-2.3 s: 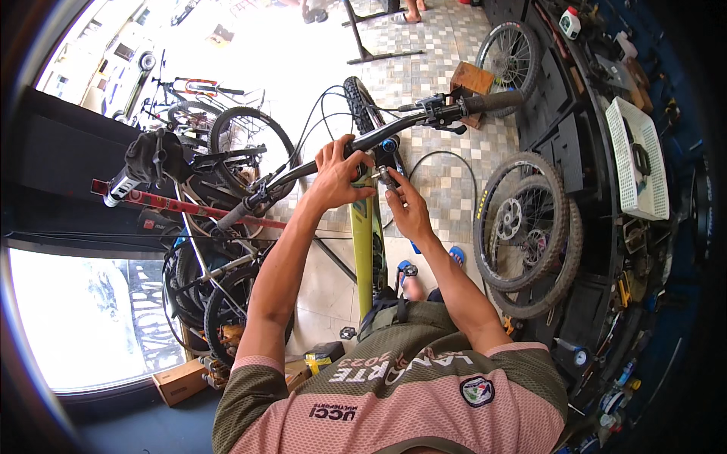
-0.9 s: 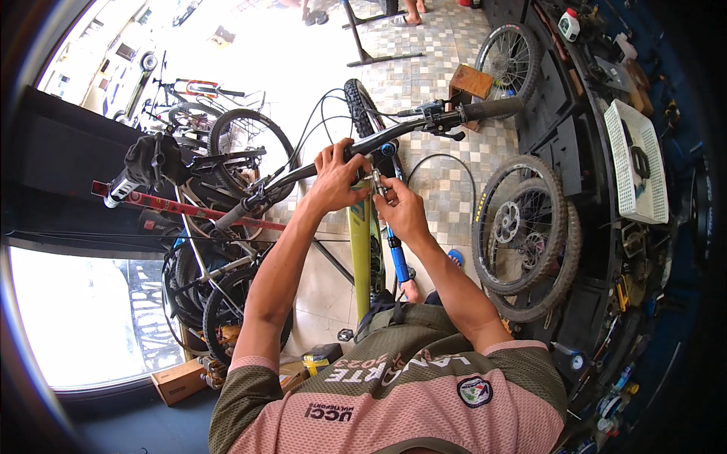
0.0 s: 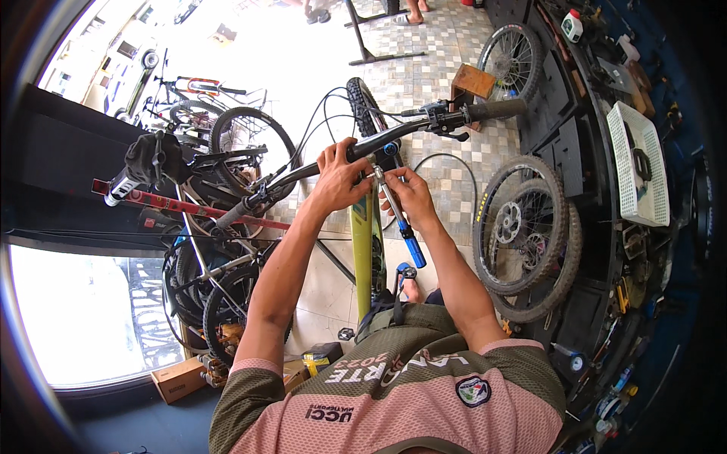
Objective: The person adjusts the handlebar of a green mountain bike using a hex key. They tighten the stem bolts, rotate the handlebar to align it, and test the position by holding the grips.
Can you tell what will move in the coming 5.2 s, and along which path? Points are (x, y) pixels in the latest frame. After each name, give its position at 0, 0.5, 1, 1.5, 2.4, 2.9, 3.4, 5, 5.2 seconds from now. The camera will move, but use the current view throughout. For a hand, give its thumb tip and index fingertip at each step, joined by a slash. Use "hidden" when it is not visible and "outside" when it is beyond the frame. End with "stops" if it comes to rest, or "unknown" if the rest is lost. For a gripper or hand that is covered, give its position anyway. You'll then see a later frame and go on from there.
blue-handled torque wrench: (401, 220) (401, 216) (395, 228) (387, 201) (392, 207) (394, 212) (395, 220) (398, 216) (397, 211)
right hand: (388, 174)/(384, 178) (386, 174)/(380, 180) (375, 176)/(371, 177) (374, 183)/(375, 169) (394, 219)/(395, 214) (394, 225)/(399, 224) (393, 229)/(398, 232) (380, 186)/(390, 186) (380, 183)/(379, 175)

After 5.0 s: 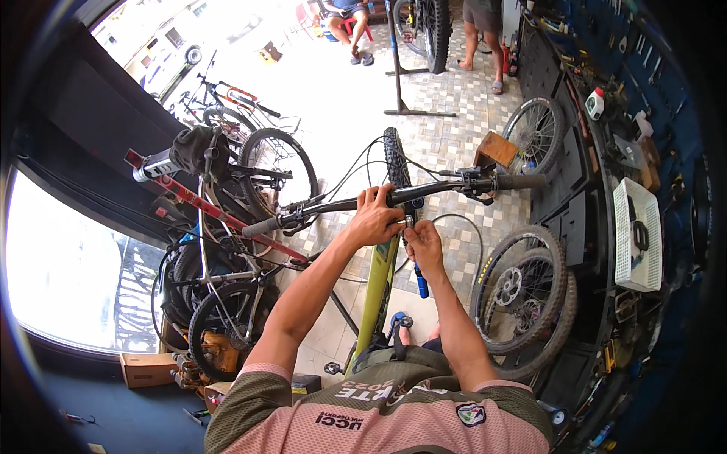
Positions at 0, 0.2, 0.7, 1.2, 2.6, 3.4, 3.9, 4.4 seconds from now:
green mountain bike: (383, 263) (380, 264) (381, 260) (381, 260) (368, 252) (391, 265) (390, 257) (382, 255)
blue-handled torque wrench: (416, 259) (415, 254) (417, 257) (416, 244) (617, 395) hidden hidden hidden
left hand: (402, 229)/(399, 222) (400, 225)/(400, 218) (402, 224)/(399, 217) (401, 224)/(400, 214) (366, 193)/(364, 160) (397, 219)/(407, 176) (285, 195)/(287, 157) (282, 196)/(289, 180)
right hand: (405, 229)/(413, 231) (406, 226)/(405, 219) (408, 221)/(407, 217) (410, 218)/(408, 213) (618, 392)/(620, 392) (556, 250)/(570, 213) (521, 228)/(517, 191) (510, 216)/(512, 190)

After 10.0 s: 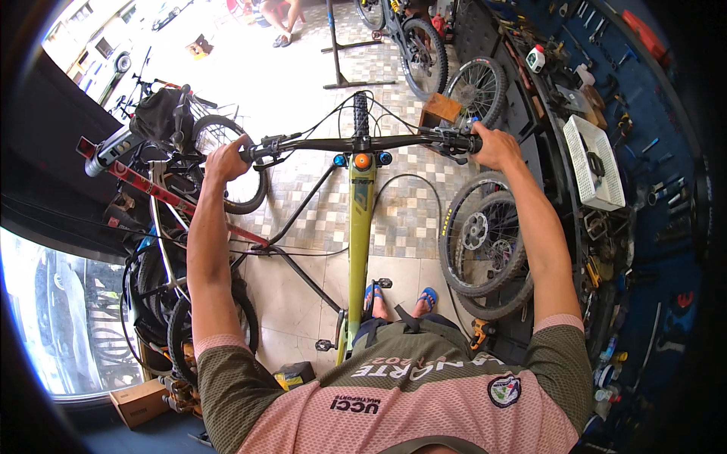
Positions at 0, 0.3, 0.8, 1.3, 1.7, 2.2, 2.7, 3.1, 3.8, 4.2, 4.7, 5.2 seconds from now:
green mountain bike: (360, 216) (359, 214) (360, 217) (354, 215) (353, 201) (355, 187) (350, 183) (347, 185) (343, 181) (342, 185) (333, 188) (310, 193)
left hand: (247, 157)/(246, 146) (246, 158)/(245, 147) (249, 159)/(253, 131) (249, 161)/(253, 143) (253, 150)/(256, 136) (249, 143)/(250, 132) (245, 133)/(250, 122) (244, 133)/(247, 125) (242, 137)/(244, 129) (242, 141)/(242, 131) (244, 149)/(220, 127) (386, 282)/(387, 287)
right hand: (472, 156)/(476, 134) (473, 155)/(477, 135) (475, 155)/(472, 124) (479, 161)/(476, 135) (476, 150)/(475, 132) (471, 141)/(471, 125) (465, 140)/(467, 125) (463, 137)/(463, 122) (457, 129)/(458, 114) (456, 129)/(456, 114) (431, 122)/(436, 89) (370, 131)/(357, 93)

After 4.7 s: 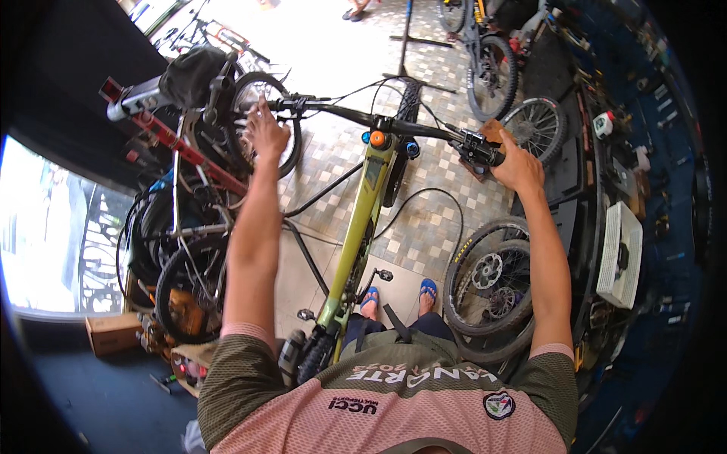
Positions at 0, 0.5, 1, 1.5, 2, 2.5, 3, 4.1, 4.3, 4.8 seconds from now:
green mountain bike: (367, 199) (342, 202) (320, 241) (329, 235) (376, 231) (377, 239) (382, 238) (357, 261) (361, 255) (366, 262)
left hand: (284, 127)/(265, 97) (388, 300)/(386, 305) (405, 355)/(415, 368) (359, 329)/(353, 330) (331, 247)/(326, 241) (396, 266)/(388, 260) (407, 279)/(396, 281) (405, 296)/(402, 297) (425, 287)/(423, 287) (403, 285)/(403, 287)
right hand: (489, 166)/(505, 131) (424, 155)/(424, 111) (373, 143)/(363, 102) (409, 143)/(407, 101) (504, 141)/(509, 122) (384, 123)/(385, 81) (328, 94)/(341, 90) (342, 76)/(352, 65) (343, 78)/(355, 67) (355, 67)/(363, 58)

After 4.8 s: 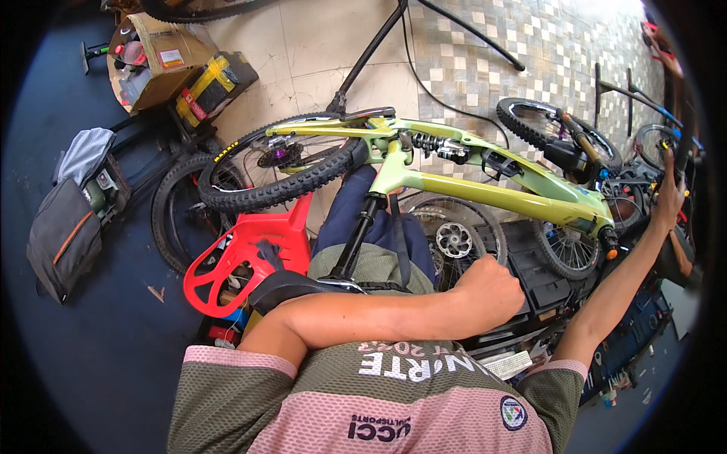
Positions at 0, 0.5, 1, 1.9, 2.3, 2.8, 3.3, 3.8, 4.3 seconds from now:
green mountain bike: (471, 184) (480, 188) (491, 187) (500, 189) (478, 176) (482, 188) (468, 169) (478, 184) (481, 181)
left hand: (499, 303)/(494, 299) (505, 296)/(502, 294) (501, 297)/(500, 280) (471, 294)/(470, 288) (496, 319)/(494, 309) (504, 307)/(501, 301) (509, 269)/(509, 263) (497, 279)/(494, 275) (440, 306)/(423, 295)
right hand: (668, 153)/(668, 150) (658, 147)/(657, 151) (659, 151)/(658, 162) (654, 130)/(647, 132) (656, 117)/(649, 117) (665, 141)/(663, 137) (677, 149)/(676, 138) (661, 153)/(668, 139) (660, 134)/(654, 130)

